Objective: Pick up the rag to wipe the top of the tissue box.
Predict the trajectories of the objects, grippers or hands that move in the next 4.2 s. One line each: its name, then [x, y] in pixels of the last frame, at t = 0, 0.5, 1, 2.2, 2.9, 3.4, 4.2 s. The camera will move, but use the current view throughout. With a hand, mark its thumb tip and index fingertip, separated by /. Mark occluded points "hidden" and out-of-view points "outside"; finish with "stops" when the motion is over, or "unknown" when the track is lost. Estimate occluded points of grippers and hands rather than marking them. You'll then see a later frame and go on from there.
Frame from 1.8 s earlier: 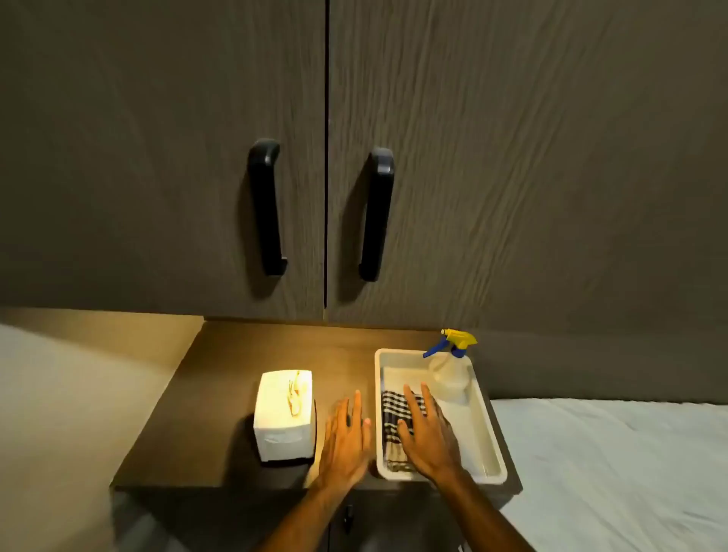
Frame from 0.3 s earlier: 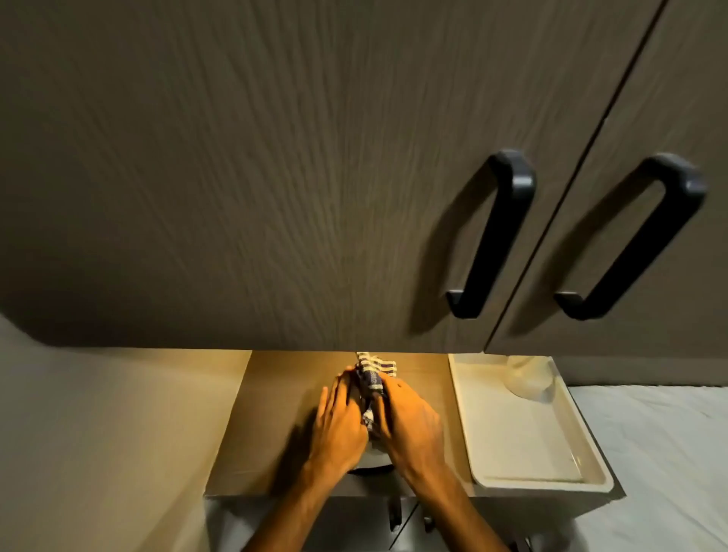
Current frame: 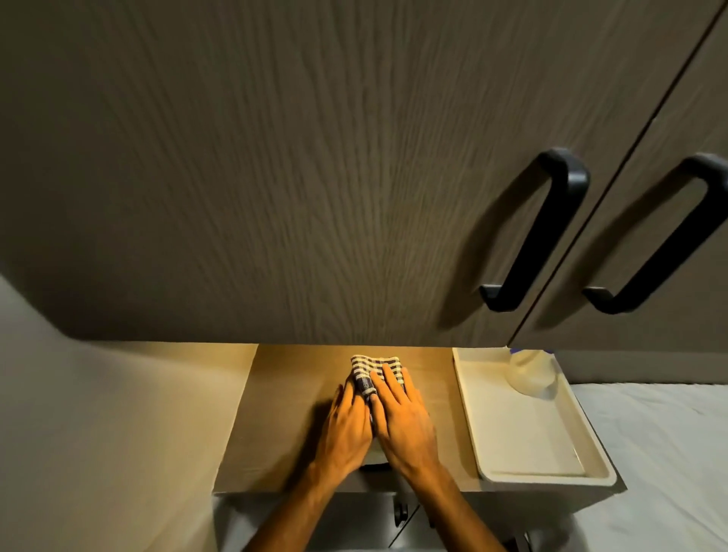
blue and white checkered rag: [377, 381] [381, 377] [385, 378] [390, 393] [387, 379] [396, 377] [389, 384]
right hand: [374, 399]/[375, 369] [373, 396]/[380, 363] [374, 392]/[383, 358] [376, 428]/[393, 386] [374, 398]/[388, 362] [383, 391]/[398, 358] [375, 409]/[386, 372]

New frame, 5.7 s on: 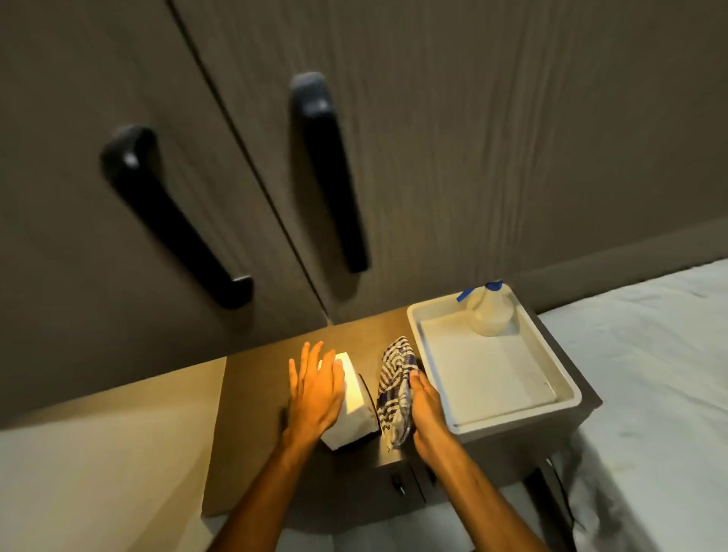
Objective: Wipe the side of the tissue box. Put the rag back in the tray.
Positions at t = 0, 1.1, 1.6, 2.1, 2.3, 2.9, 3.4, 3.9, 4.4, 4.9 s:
blue and white checkered rag: [396, 390] [357, 363] [358, 359] [355, 353] [368, 370] [359, 361] [358, 360] [357, 360] [372, 392] [462, 374]
left hand: [335, 362]/[334, 348] [344, 365]/[328, 344] [342, 364]/[328, 343] [341, 362]/[328, 342] [342, 365]/[328, 345] [347, 363]/[331, 344] [346, 363]/[332, 342] [349, 364]/[334, 343] [342, 364]/[332, 342] [425, 378]/[411, 358]
right hand: [412, 371]/[404, 372] [366, 358]/[354, 362] [367, 354]/[355, 356] [365, 348]/[351, 356] [370, 378]/[362, 376] [365, 367]/[356, 365] [364, 362]/[355, 361] [365, 362]/[357, 360] [380, 377]/[375, 372] [457, 375]/[458, 369]

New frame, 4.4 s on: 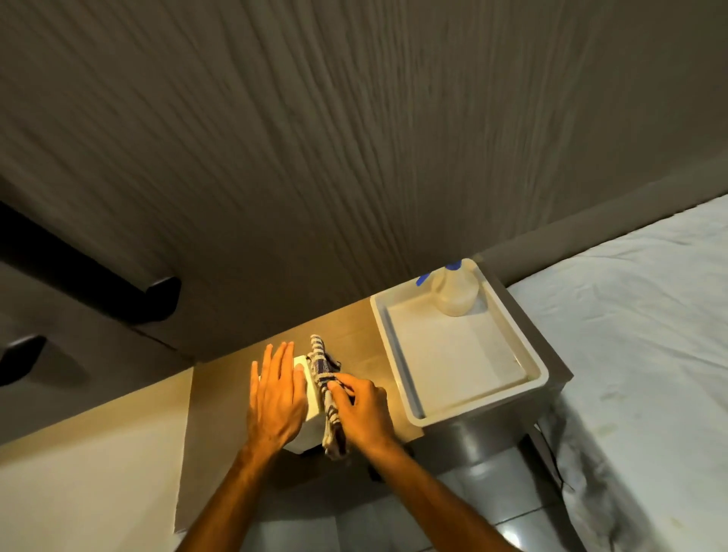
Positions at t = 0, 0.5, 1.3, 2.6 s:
blue and white checkered rag: [328, 396] [426, 363] [426, 366] [428, 357]
left hand: [296, 369]/[288, 344] [386, 372]/[372, 352] [385, 392]/[364, 366] [386, 393]/[364, 367]
right hand: [333, 380]/[331, 374] [420, 365]/[422, 358] [416, 374]/[426, 375] [439, 350]/[430, 343]

